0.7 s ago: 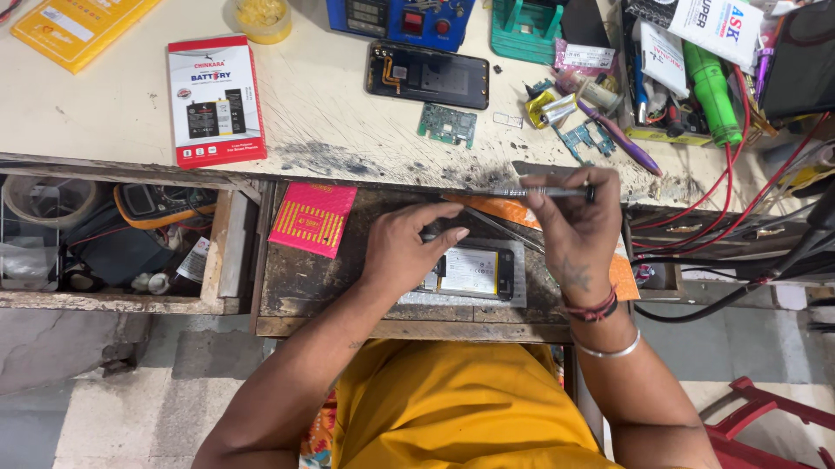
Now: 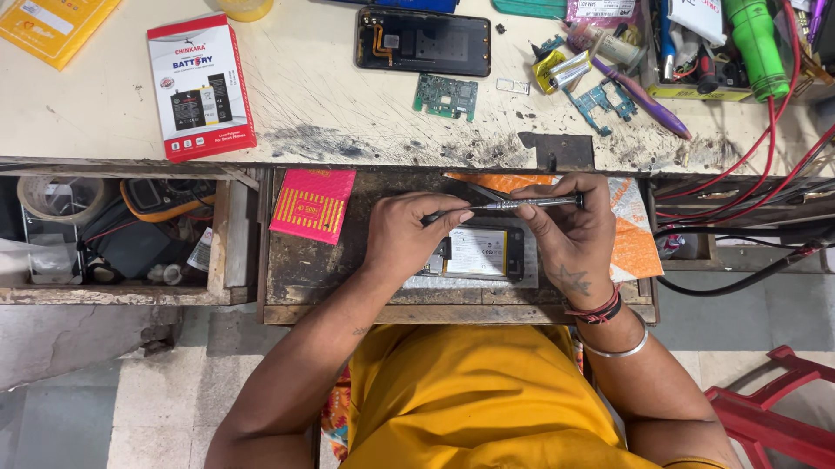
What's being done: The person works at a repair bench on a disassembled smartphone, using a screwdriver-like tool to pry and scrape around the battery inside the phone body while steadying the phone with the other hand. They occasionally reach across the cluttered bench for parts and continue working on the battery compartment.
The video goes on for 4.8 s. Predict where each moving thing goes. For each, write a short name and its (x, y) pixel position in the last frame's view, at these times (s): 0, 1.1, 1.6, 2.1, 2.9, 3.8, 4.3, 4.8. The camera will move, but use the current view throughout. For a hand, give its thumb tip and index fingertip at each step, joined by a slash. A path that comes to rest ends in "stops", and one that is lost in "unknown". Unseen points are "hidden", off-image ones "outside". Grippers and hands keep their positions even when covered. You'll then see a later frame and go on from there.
silver precision screwdriver with black cap: (524, 203) (525, 208) (596, 224) (591, 260) (582, 265) (579, 243) (566, 243) (559, 242)
left hand: (469, 214)/(463, 202) (473, 225)/(468, 206) (479, 246)/(475, 206) (475, 253)/(476, 217) stops
right hand: (525, 209)/(557, 192) (523, 213)/(554, 196) (580, 228)/(637, 206) (579, 264)/(624, 235) (569, 270)/(609, 243) (564, 243)/(601, 217) (556, 243)/(583, 215) (544, 253)/(560, 223)

